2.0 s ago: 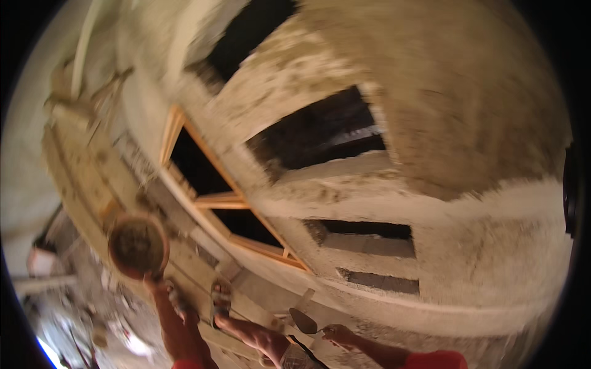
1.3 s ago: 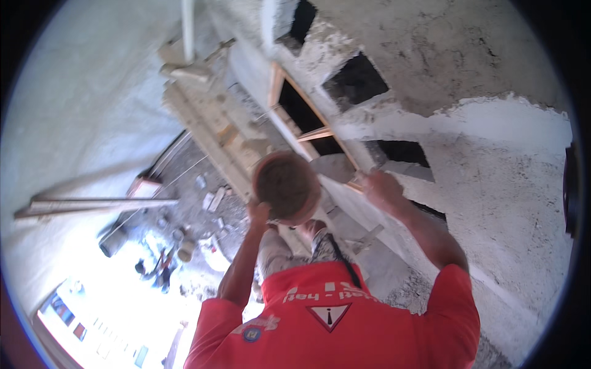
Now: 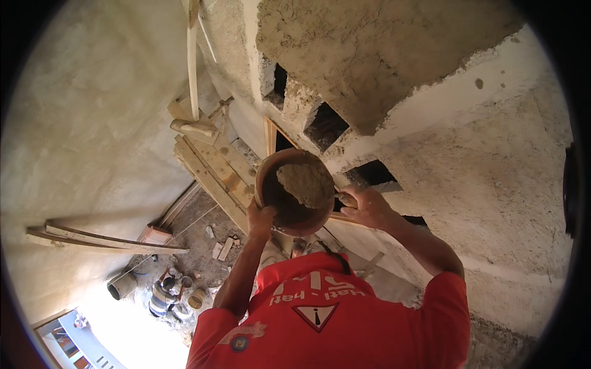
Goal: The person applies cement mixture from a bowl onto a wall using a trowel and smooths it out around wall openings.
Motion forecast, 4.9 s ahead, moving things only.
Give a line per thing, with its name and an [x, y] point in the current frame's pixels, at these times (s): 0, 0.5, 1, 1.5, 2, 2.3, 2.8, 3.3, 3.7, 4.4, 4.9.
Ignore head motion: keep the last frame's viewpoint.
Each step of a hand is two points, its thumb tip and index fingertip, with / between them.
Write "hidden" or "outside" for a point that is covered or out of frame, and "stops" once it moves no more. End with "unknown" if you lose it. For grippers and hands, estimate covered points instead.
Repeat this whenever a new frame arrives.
reddish-brown mortar bucket: [294, 194] [272, 200] [279, 206] [297, 196] [293, 196] [293, 197] [273, 210] [272, 209] [283, 206] [285, 212] [287, 211]
wooden-handled trowel: [312, 186] [351, 151] [369, 154] [312, 183] [301, 210] [302, 202] [292, 166] [467, 29] [368, 94] [423, 69] [477, 88]
left hand: [272, 210]/[268, 194] [251, 220]/[247, 205] [256, 224]/[251, 207] [273, 214]/[268, 193] [270, 213]/[263, 192] [269, 217]/[263, 195] [252, 219]/[244, 199] [253, 229]/[247, 212] [258, 226]/[254, 208] [263, 230]/[257, 211] [265, 226]/[261, 209]
right hand: [344, 210]/[344, 191] [403, 149]/[404, 134] [397, 181]/[397, 169] [342, 200]/[339, 191] [327, 223]/[327, 211] [328, 218]/[327, 206] [360, 187]/[353, 157] [467, 59]/[472, 46] [398, 121]/[398, 107] [445, 117]/[447, 104] [499, 136]/[502, 115]

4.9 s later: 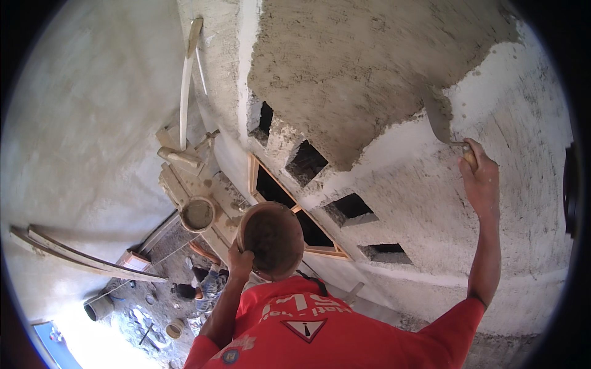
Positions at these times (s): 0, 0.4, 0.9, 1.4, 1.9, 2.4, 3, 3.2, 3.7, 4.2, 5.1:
reddish-brown mortar bucket: [271, 240] [273, 240] [261, 243] [276, 225] [281, 226] [278, 214] [224, 201] [218, 197] [234, 197] [242, 199] [252, 223]
wooden-handled trowel: [441, 122] [317, 173] [441, 81] [303, 200] [290, 233] [289, 220] [221, 148] [287, 104] [311, 134] [331, 112] [275, 144]
left hand: [250, 253]/[246, 237] [252, 256]/[247, 240] [245, 260]/[239, 244] [254, 241]/[248, 219] [263, 241]/[255, 219] [255, 231]/[249, 211] [205, 211]/[200, 195] [199, 213]/[195, 196] [211, 210]/[210, 193] [221, 208]/[221, 191] [229, 215]/[229, 200]
right hand: [462, 161]/[465, 142] [397, 196]/[390, 159] [427, 108]/[429, 94] [332, 211]/[324, 201] [307, 250]/[301, 237] [316, 234]/[314, 219] [278, 160]/[271, 134] [320, 106]/[328, 101] [330, 154]/[338, 142] [347, 137]/[356, 129] [369, 155]/[358, 115]

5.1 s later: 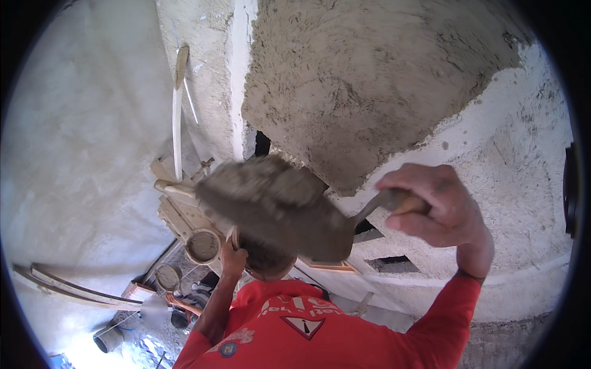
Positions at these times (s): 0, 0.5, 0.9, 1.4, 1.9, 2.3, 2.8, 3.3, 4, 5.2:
reddish-brown mortar bucket: [266, 258] [287, 256] [304, 248] [308, 240] [291, 232] [278, 223] [235, 229] [220, 234] [231, 234] [235, 243]
wooden-handled trowel: [300, 210] [428, 145] [330, 226] [316, 251] [296, 241] [290, 226] [231, 180] [370, 32] [320, 126] [228, 201]
left hand: [243, 254]/[239, 238] [267, 270]/[260, 251] [282, 259]/[277, 240] [287, 247]/[281, 226] [267, 247]/[262, 227] [254, 240]/[249, 218] [215, 241]/[206, 218] [202, 254]/[197, 240] [212, 249]/[207, 232] [217, 259]/[211, 244]
right hand: [390, 213]/[380, 177] [438, 172]/[436, 151] [362, 238]/[356, 229] [327, 261]/[325, 254] [322, 255]/[320, 244] [314, 242]/[313, 229] [287, 194]/[281, 170] [372, 44]/[379, 43] [338, 148]/[344, 137] [279, 186]/[276, 174]

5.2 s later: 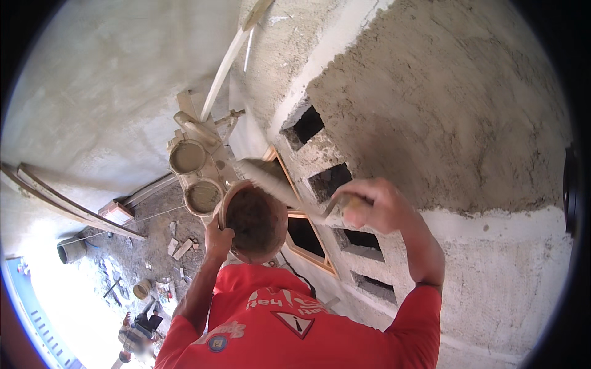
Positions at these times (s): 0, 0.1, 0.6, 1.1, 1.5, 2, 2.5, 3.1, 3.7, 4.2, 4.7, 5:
reddish-brown mortar bucket: [254, 220] [254, 222] [267, 210] [293, 194] [283, 194] [296, 194] [272, 157] [239, 147] [236, 141] [241, 141] [244, 146] [241, 148]
wooden-handled trowel: [286, 189] [367, 143] [306, 199] [302, 203] [281, 212] [299, 197] [306, 141] [452, 50] [332, 115] [373, 92] [405, 80] [301, 61]
left hand: [230, 231]/[227, 212] [228, 233]/[225, 213] [243, 217]/[241, 196] [267, 195]/[270, 169] [259, 200]/[259, 175] [264, 203]/[266, 178] [247, 160]/[248, 138] [213, 152]/[215, 134] [207, 147]/[211, 130] [212, 145]/[216, 131] [216, 150]/[219, 135] [213, 153]/[216, 137]
right hand: [351, 201]/[348, 183] [379, 160]/[379, 154] [343, 215]/[341, 202] [322, 220]/[320, 209] [292, 231]/[292, 217] [323, 224]/[324, 209] [349, 179]/[353, 156] [454, 75]/[460, 75] [343, 140]/[350, 132] [385, 120]/[393, 117] [421, 121]/[431, 106] [374, 104]/[370, 76]

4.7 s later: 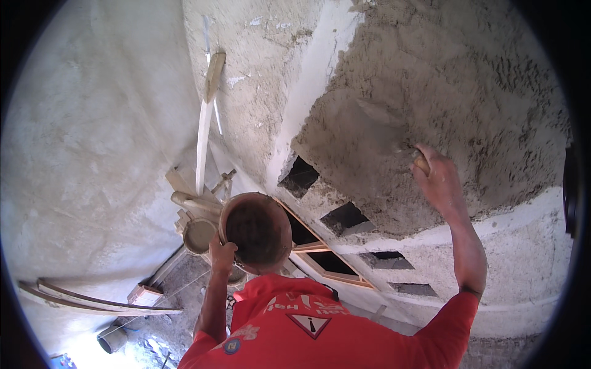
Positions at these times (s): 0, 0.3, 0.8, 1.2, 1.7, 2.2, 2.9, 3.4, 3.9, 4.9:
reddish-brown mortar bucket: [256, 232] [254, 234] [256, 243] [264, 241] [276, 244] [289, 258] [317, 272] [334, 254] [327, 252] [281, 251]
wooden-handled trowel: [386, 127] [293, 186] [408, 156] [341, 161] [388, 169] [374, 227] [387, 237] [345, 239] [327, 260] [338, 234]
left hand: [233, 246]/[229, 229] [231, 249]/[226, 231] [235, 256]/[230, 238] [241, 255]/[237, 235] [252, 257]/[248, 239] [268, 272]/[260, 255] [295, 286]/[289, 268] [311, 263]/[306, 238] [303, 263]/[296, 239] [259, 269]/[249, 247]
right hand: [413, 167]/[417, 145] [374, 210]/[363, 175] [408, 168]/[410, 155] [356, 190]/[360, 179] [405, 201]/[409, 186] [428, 242]/[426, 217] [416, 252]/[412, 236] [364, 251]/[364, 244] [342, 274]/[340, 260] [419, 250]/[412, 213]

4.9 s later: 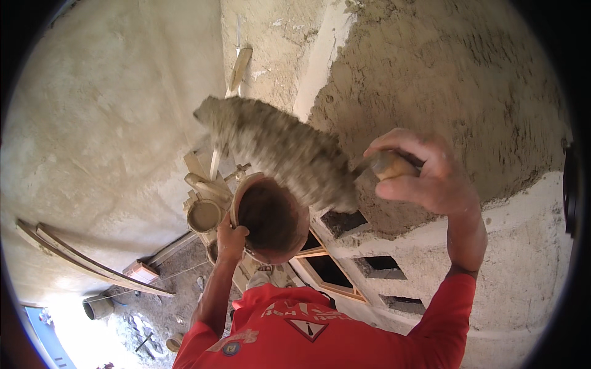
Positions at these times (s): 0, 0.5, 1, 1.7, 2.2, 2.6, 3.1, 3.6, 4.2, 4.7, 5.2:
reddish-brown mortar bucket: [270, 220] [269, 225] [277, 228] [289, 211] [299, 224] [304, 221] [311, 218] [313, 211] [284, 221] [293, 236] [298, 245]
wooden-handled trowel: [295, 157] [452, 65] [327, 120] [304, 196] [314, 204] [322, 219] [308, 235] [316, 213] [311, 197] [497, 119] [353, 166]
left hand: [245, 231]/[241, 209] [245, 236]/[240, 216] [252, 239]/[249, 220] [264, 213]/[265, 191] [276, 224]/[280, 205] [277, 220]/[281, 198] [288, 219]/[289, 195] [283, 214]/[284, 193] [258, 215]/[258, 196] [264, 246]/[262, 226] [269, 257]/[266, 235]
right hand: [379, 192]/[370, 153] [449, 84]/[454, 73] [343, 155]/[346, 143] [324, 214]/[320, 200] [334, 222]/[328, 205] [353, 238]/[347, 224] [317, 247]/[318, 237] [336, 231]/[341, 222] [363, 228]/[365, 203] [483, 127]/[487, 119] [379, 188]/[379, 177]

